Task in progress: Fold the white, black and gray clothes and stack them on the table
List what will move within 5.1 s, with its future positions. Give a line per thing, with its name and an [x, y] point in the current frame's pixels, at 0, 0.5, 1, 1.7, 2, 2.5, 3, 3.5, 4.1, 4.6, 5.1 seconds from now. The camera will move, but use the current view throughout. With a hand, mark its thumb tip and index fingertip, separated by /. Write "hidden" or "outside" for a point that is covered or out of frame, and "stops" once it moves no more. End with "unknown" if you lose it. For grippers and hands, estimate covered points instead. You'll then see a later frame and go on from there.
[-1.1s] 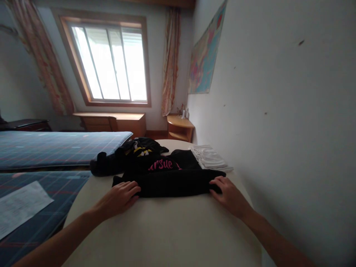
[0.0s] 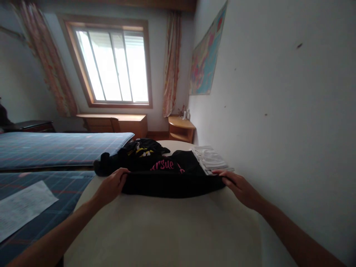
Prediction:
black T-shirt with pink lettering: [174, 180] [173, 207] [172, 213] [171, 218] [171, 226] [170, 225] [166, 219] [166, 218] [164, 219] [162, 216] [162, 215]
left hand: [128, 175]/[131, 174] [135, 196]/[134, 199] [129, 238]/[127, 241] [146, 184]/[149, 174] [142, 202]/[140, 201] [142, 180]/[145, 173] [124, 167]/[121, 160] [166, 178]/[166, 168] [178, 178]/[178, 174] [175, 178]/[176, 176] [177, 182]/[181, 177]
right hand: [222, 178]/[215, 178] [221, 207]/[219, 209] [224, 235]/[219, 235] [204, 209]/[202, 208] [212, 254]/[212, 252] [200, 188]/[198, 179] [216, 167]/[211, 161] [192, 166]/[191, 163] [194, 204]/[193, 198] [193, 195]/[192, 196] [197, 182]/[196, 182]

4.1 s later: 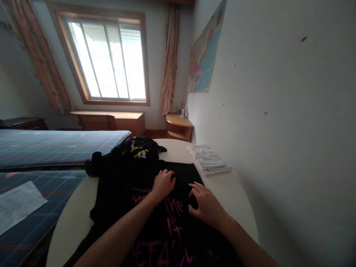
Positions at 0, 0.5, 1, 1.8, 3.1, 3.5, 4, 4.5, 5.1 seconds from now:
black T-shirt with pink lettering: [159, 222] [156, 219] [157, 218] [156, 211] [156, 210] [159, 210] [161, 214] stops
left hand: [174, 178]/[174, 175] [171, 178]/[172, 176] [172, 182]/[177, 177] [178, 184]/[178, 173] [181, 184]/[180, 173] [185, 188]/[185, 180] [148, 171]/[149, 166] [119, 171]/[115, 165] [117, 164]/[118, 160]
right hand: [190, 206]/[189, 199] [189, 197]/[188, 197] [193, 183]/[192, 182] [190, 156]/[190, 153] [193, 155]/[188, 151] [189, 161]/[187, 152] [181, 184]/[180, 177] stops

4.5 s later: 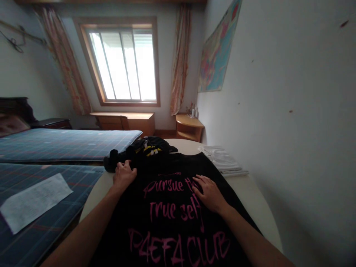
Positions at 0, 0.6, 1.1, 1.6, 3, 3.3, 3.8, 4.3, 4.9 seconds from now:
black T-shirt with pink lettering: [175, 213] [174, 212] [171, 211] [170, 210] [171, 214] [170, 212] [169, 212] [169, 209] [171, 205]
left hand: [134, 168]/[130, 163] [132, 162]/[133, 158] [127, 167]/[126, 166] [131, 167]/[132, 159] [137, 157]/[132, 148] [134, 164]/[128, 157] [132, 157]/[129, 152] [155, 157]/[158, 153] [158, 143]/[158, 141]
right hand: [194, 187]/[192, 179] [194, 187]/[192, 179] [163, 186]/[160, 185] [149, 189]/[152, 179] [168, 196]/[164, 191] [197, 166]/[196, 161] [206, 162]/[203, 159] [208, 159]/[205, 151] [207, 155]/[206, 151]

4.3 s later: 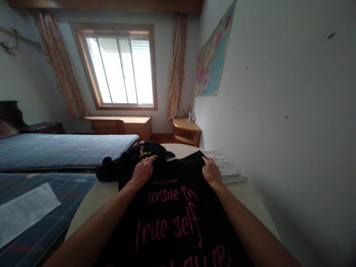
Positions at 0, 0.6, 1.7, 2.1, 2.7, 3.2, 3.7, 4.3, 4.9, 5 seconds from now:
left hand: [150, 165]/[154, 160] [154, 149]/[154, 147] [182, 180]/[184, 172] [181, 177]/[184, 169] [180, 175]/[186, 172] [185, 183]/[189, 177] [186, 180]/[188, 176] [182, 173]/[184, 171] [175, 174]/[175, 171] [175, 176]/[176, 170]
right hand: [206, 166]/[202, 157] [205, 161]/[203, 156] [187, 184]/[188, 182] [191, 185]/[192, 177] [198, 188]/[196, 186] [209, 175]/[211, 177] [210, 182]/[210, 177] [194, 203]/[195, 199] [197, 192]/[195, 190] [201, 191]/[202, 192]

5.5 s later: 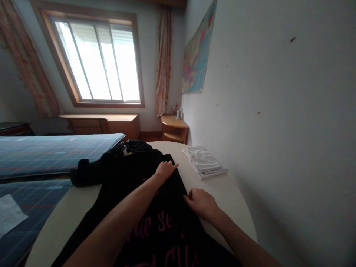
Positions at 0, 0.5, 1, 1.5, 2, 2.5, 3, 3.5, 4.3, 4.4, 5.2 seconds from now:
black T-shirt with pink lettering: [146, 220] [154, 210] [160, 208] [158, 207] [157, 204] [158, 199] [160, 197] [162, 210] [158, 217] [158, 218] [154, 218]
left hand: [172, 167]/[177, 165] [179, 158]/[182, 157] [174, 164]/[175, 159] [143, 153]/[143, 151] [146, 153]/[149, 153] [144, 140]/[149, 141] [154, 156]/[156, 152] [167, 188]/[167, 179] [171, 203]/[172, 196] [171, 210]/[173, 199] [168, 191]/[170, 186]
right hand: [185, 196]/[190, 200] [195, 190]/[193, 186] [195, 187]/[195, 184] [184, 164]/[183, 159] [183, 155]/[182, 153] [186, 145]/[185, 141] [173, 161]/[173, 158] [179, 187]/[182, 183] [190, 222]/[186, 202] [190, 222]/[187, 202] [171, 222]/[169, 213]

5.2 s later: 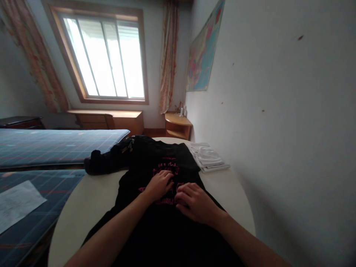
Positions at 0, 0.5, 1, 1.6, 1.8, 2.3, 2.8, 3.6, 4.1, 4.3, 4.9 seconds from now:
left hand: [173, 182]/[175, 177] [173, 208]/[183, 192] [178, 201]/[184, 192] [183, 179]/[186, 179] [185, 182]/[187, 180] [180, 170]/[182, 171] [201, 235]/[213, 234] outside outside [193, 207]/[197, 208] [172, 187]/[176, 179]
right hand: [177, 207]/[175, 200] outside [195, 200]/[193, 195] [198, 204]/[190, 198] [209, 225]/[197, 198] [222, 260]/[189, 231] [200, 175]/[201, 175] [199, 173]/[200, 174] [199, 174]/[201, 174] [196, 172]/[196, 169] [178, 166]/[179, 166]

